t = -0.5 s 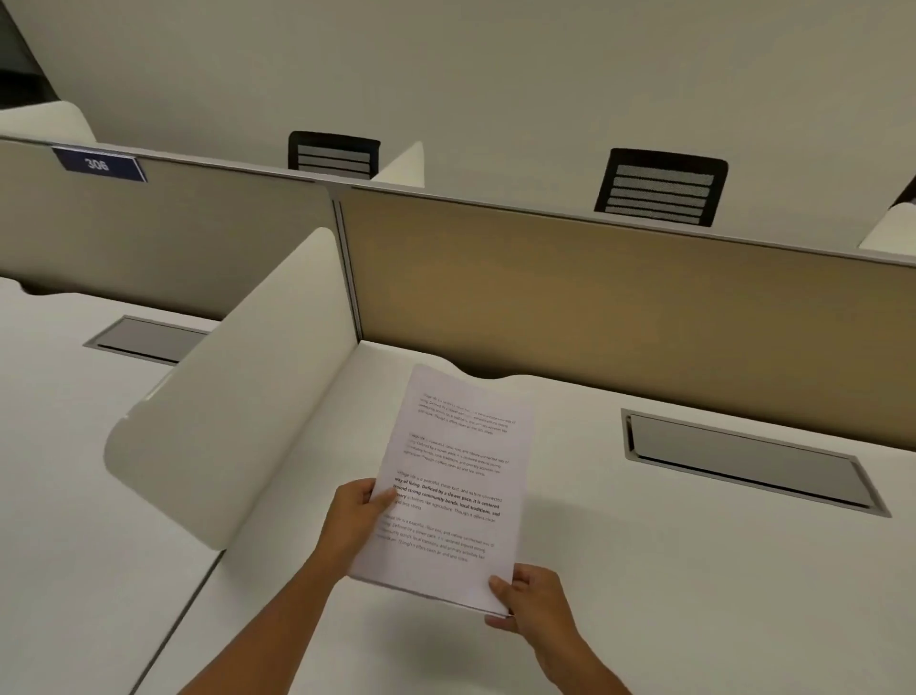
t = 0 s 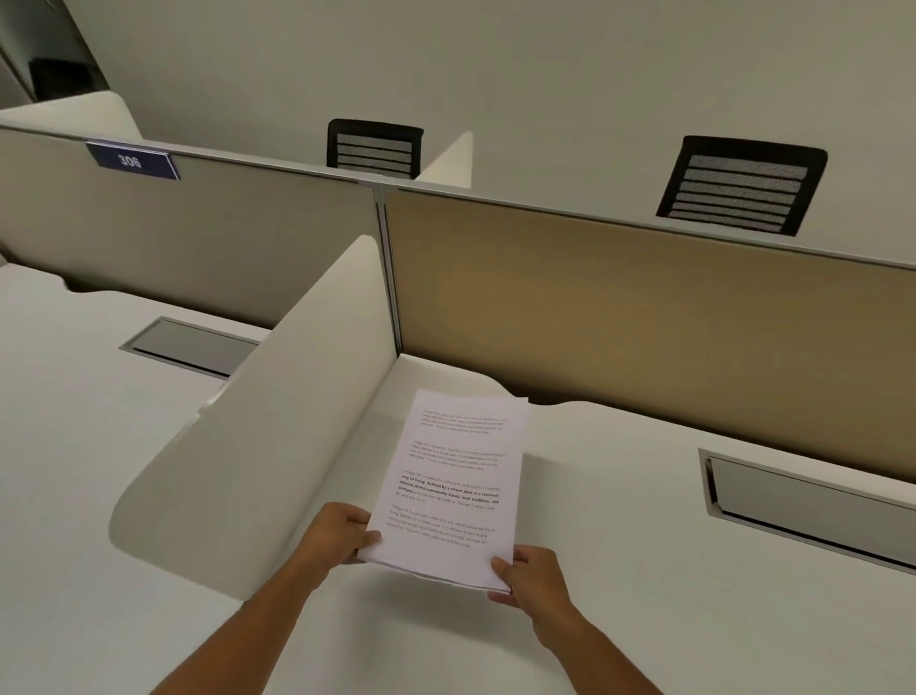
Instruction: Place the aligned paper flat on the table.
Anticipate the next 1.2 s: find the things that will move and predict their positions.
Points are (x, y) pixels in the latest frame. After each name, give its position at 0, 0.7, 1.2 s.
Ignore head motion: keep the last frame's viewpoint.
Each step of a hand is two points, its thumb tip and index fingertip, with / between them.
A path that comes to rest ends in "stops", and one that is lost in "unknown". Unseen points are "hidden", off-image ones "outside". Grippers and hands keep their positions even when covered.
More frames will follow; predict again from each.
stack of printed white paper: (451, 486) (426, 448) (425, 452)
left hand: (375, 542)/(378, 536) (358, 483)/(360, 475) (351, 489)/(356, 483)
right hand: (495, 566)/(490, 556) (448, 509)/(448, 508) (455, 516)/(457, 517)

